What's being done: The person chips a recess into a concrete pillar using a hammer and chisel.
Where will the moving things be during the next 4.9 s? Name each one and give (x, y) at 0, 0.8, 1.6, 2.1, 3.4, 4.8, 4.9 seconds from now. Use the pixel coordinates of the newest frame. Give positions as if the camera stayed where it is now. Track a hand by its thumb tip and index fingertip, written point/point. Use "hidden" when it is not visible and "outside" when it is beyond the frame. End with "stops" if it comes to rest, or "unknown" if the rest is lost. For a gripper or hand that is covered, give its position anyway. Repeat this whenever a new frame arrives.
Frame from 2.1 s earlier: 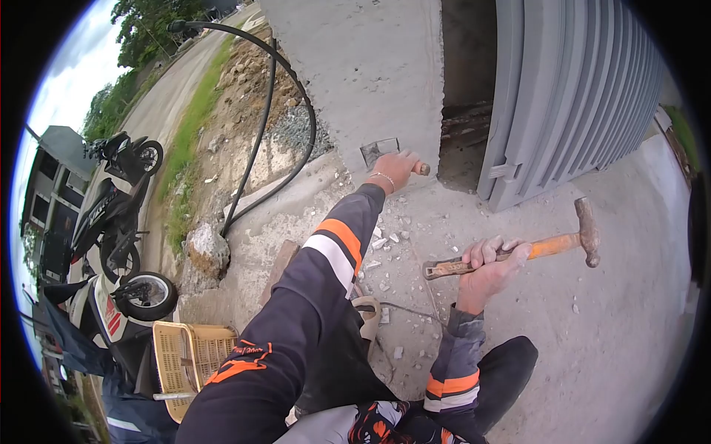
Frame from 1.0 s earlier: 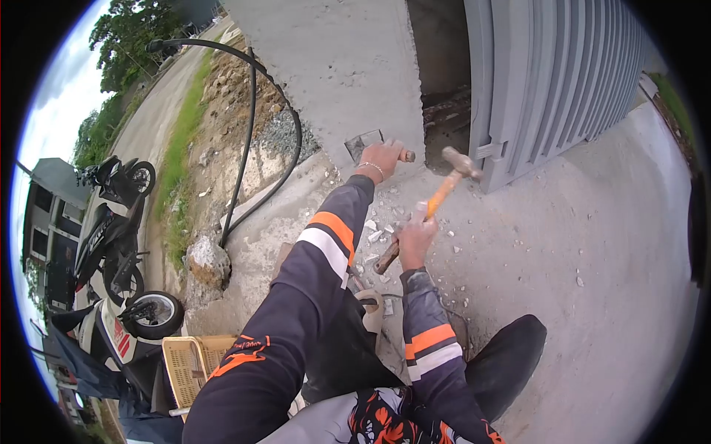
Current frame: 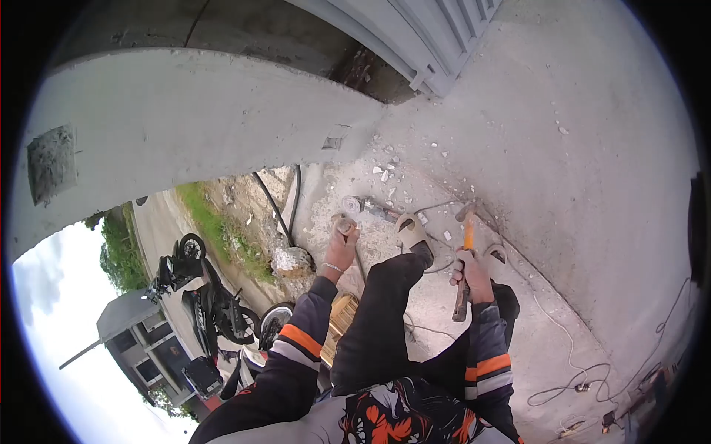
orange-handled ball-peen hammer: (468, 244) (448, 232) (357, 210) (395, 167) (413, 169) (392, 161) (441, 156)
chisel with orange grip: (347, 233) (334, 132) (356, 132) (352, 138) (361, 137) stops
left hand: (356, 231)/(353, 227) (340, 134)/(333, 123) (359, 140)/(360, 128) (353, 145)/(354, 136) (361, 142)/(361, 135) stops
right hand: (461, 253)/(459, 255) (431, 236)/(431, 237) (349, 216)/(347, 219) (381, 164)/(381, 168) (396, 163)/(394, 168) (385, 165)/(382, 173) (425, 158)/(415, 165)

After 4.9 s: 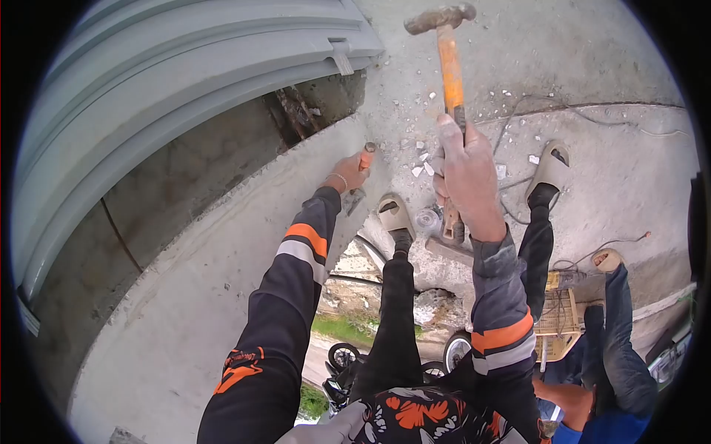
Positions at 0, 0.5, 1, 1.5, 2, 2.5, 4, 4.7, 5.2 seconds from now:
orange-handled ball-peen hammer: (454, 100) (467, 87) (455, 181) (410, 155) (454, 129) (461, 101) (406, 175) (430, 74) (470, 58)
right hand: (441, 124)/(441, 145) (438, 120)/(434, 142) (451, 198)/(450, 218) (400, 163)/(407, 175) (438, 149)/(435, 182) (441, 112)/(428, 138) (403, 189)/(413, 204) (417, 104)/(415, 147) (431, 94)/(423, 129)

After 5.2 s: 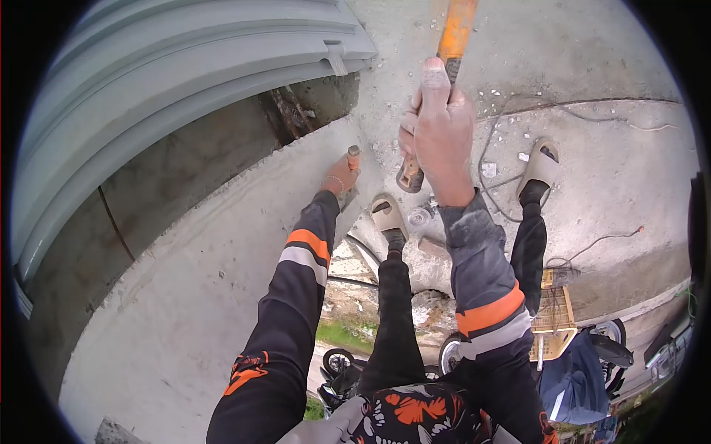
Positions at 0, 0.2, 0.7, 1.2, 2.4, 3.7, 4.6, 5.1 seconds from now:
orange-handled ball-peen hammer: (451, 49) (392, 172) (461, 200) (599, 128) (450, 200) (598, 142) (514, 160) (429, 187)
chisel with orange grip: (352, 164) (351, 165) (350, 162) (354, 176) (349, 183) (351, 172) (362, 180) (358, 178)
left hand: (358, 172)/(353, 162) (360, 168)/(355, 158) (356, 170)/(351, 158) (357, 184)/(355, 170) (352, 191)/(352, 175) (355, 182)/(352, 171) (363, 191)/(363, 178) (361, 191)/(360, 177)
right hand: (416, 82)/(410, 114) (386, 182)/(396, 203) (457, 214)/(454, 238) (589, 140)/(558, 160) (438, 211)/(432, 215) (572, 161)/(544, 191) (512, 178)/(496, 208) (418, 202)/(418, 207)

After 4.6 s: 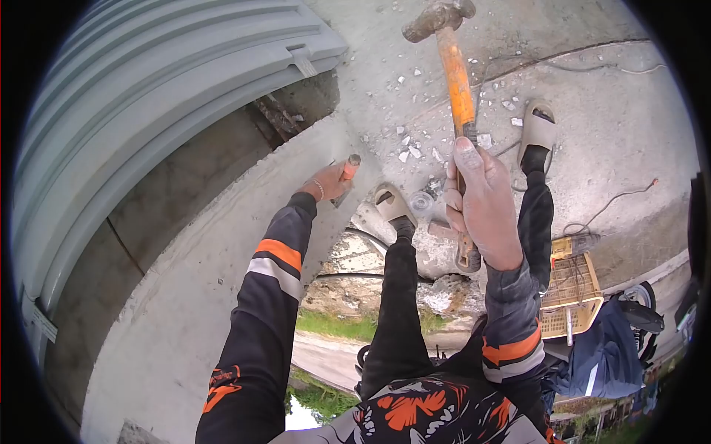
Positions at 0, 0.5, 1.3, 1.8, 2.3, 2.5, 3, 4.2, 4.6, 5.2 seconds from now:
orange-handled ball-peen hammer: (464, 115) (401, 167) (465, 29) (464, 61) (429, 84) (383, 163) (483, 180) (581, 147) (442, 190) (408, 191)
chisel with orange grip: (348, 173) (345, 172) (335, 172) (335, 173) (335, 172) (337, 174) (342, 144) (346, 172) (338, 167) (345, 178)
left hand: (350, 183)/(349, 170) (349, 184)/(347, 170) (341, 181)/(335, 171) (342, 182)/(337, 171) (341, 183)/(337, 173) (344, 185)/(340, 174) (355, 155)/(351, 151) (350, 184)/(350, 168) (347, 175)/(341, 164) (351, 189)/(349, 174)
right hand: (465, 136)/(458, 173) (390, 184)/(394, 189) (438, 74)/(429, 111) (440, 99)/(427, 132) (419, 122)/(418, 155) (378, 186)/(385, 191) (478, 195)/(477, 221) (545, 162)/(515, 187) (436, 214)/(433, 227) (391, 220)/(400, 219)

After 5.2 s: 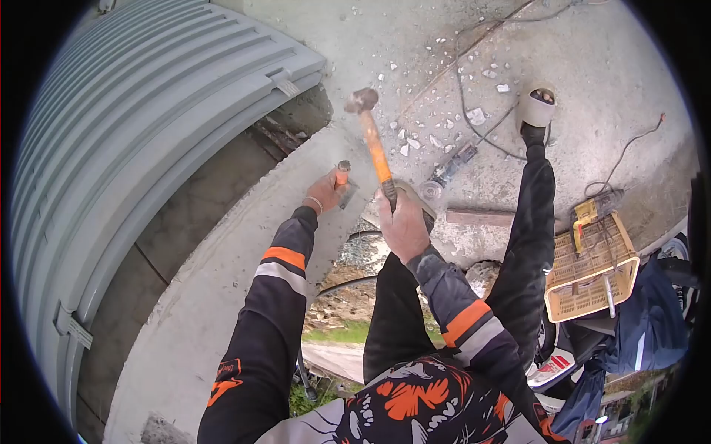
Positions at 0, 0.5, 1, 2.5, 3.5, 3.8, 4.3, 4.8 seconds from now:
orange-handled ball-peen hammer: (383, 174) (388, 179) (372, 174) (425, 214) (485, 357) (446, 322) (417, 287) (434, 287)
chisel with orange grip: (341, 179) (340, 178) (334, 178) (312, 161) (322, 194) (346, 198) (370, 198) (381, 209)
left hand: (348, 188)/(345, 175) (346, 188)/(341, 178) (342, 187)/(336, 179) (314, 155)/(316, 153) (332, 198)/(329, 185) (358, 204)/(353, 193) (377, 207)/(375, 197) (387, 226)/(372, 215)
right hand: (370, 204)/(384, 203) (379, 195)/(387, 202) (366, 194)/(375, 206) (418, 235)/(425, 253) (470, 366)/(462, 360) (433, 333)/(428, 332) (406, 295)/(402, 298) (428, 297)/(419, 299)

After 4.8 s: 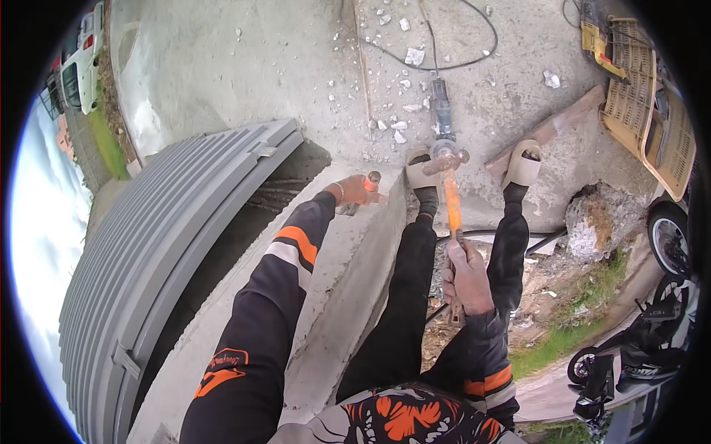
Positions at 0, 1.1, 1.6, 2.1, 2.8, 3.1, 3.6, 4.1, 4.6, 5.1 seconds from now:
orange-handled ball-peen hammer: (454, 223) (485, 217) (625, 207) (610, 194) (523, 209) (553, 189) (515, 167) (479, 205) (426, 165) (388, 203)
chisel with orange grip: (368, 186) (359, 178) (365, 194) (367, 196) (356, 181) (355, 190) (359, 194) (357, 169) (352, 189) (355, 194)
left hand: (385, 200)/(367, 200) (372, 190)/(360, 191) (377, 207)/(368, 207) (377, 209)/(368, 205) (370, 188)/(363, 191) (365, 200)/(362, 199) (366, 205)/(362, 203) (370, 178)/(364, 180) (363, 198)/(358, 196) (362, 204)/(359, 201)
right hand: (453, 242)/(449, 254) (479, 234)/(471, 247) (608, 219)/(569, 225) (572, 197)/(544, 208) (514, 226)/(508, 248) (516, 201)/(483, 223) (460, 173)/(438, 194) (467, 225)/(465, 249) (409, 198)/(411, 236) (380, 227)/(388, 256)

